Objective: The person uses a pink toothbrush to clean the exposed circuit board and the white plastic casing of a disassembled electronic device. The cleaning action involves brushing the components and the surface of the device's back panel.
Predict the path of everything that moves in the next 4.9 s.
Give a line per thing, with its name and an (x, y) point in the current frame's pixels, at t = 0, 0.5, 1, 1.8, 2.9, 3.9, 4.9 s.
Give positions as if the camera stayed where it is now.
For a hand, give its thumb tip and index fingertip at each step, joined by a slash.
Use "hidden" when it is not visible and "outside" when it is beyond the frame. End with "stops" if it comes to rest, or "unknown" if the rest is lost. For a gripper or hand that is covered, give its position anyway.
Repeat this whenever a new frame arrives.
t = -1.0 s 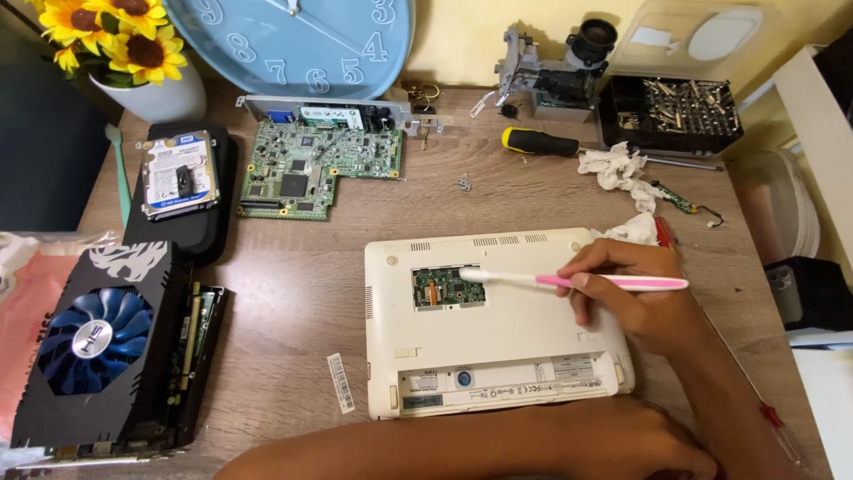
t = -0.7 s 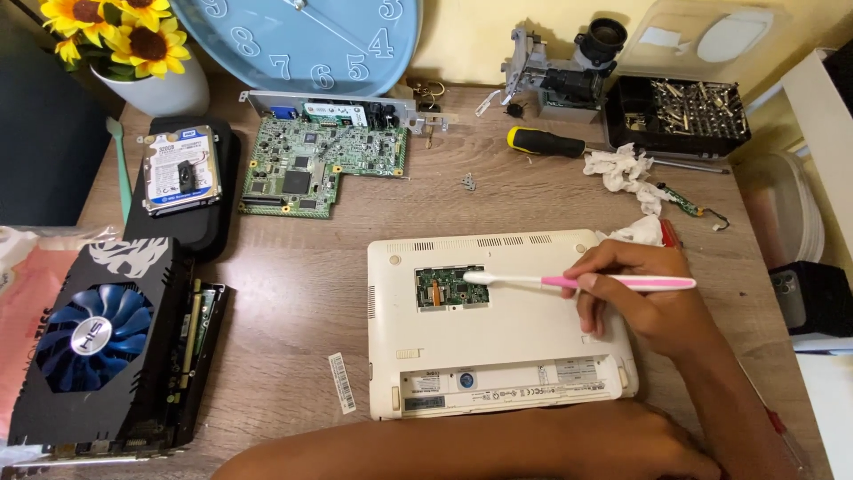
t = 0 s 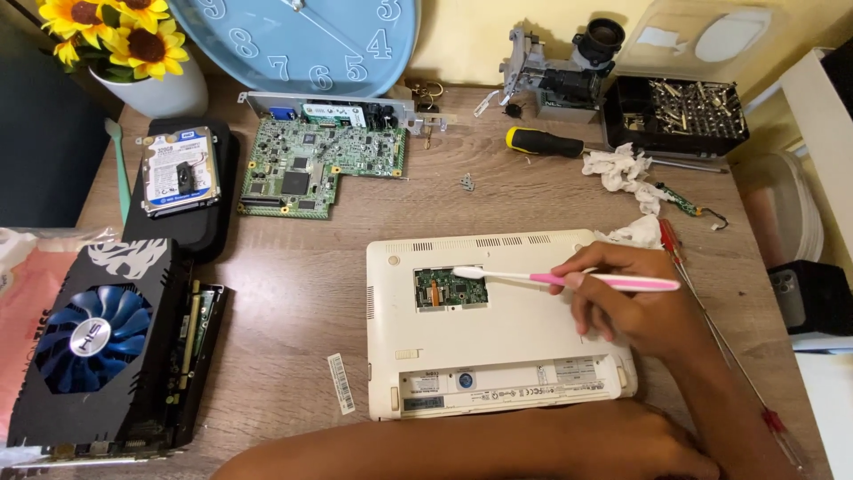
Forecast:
pink and white toothbrush: (566, 279) (579, 276) (559, 280) (592, 273) (585, 272) (543, 269) (510, 279)
right hand: (567, 279)/(557, 283) (579, 271)/(570, 277) (561, 282)/(547, 275) (617, 274)/(585, 268) (599, 263)/(583, 267) (562, 269)/(559, 268) (529, 281)/(524, 273)

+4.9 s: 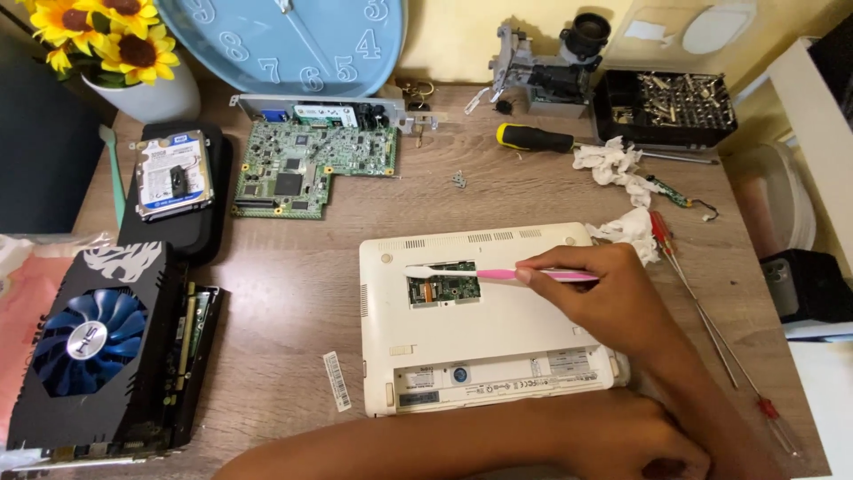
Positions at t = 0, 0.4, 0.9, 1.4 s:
right hand: (522, 276)/(517, 268) (526, 279)/(510, 267) (547, 275)/(538, 275) (526, 258)/(527, 253)

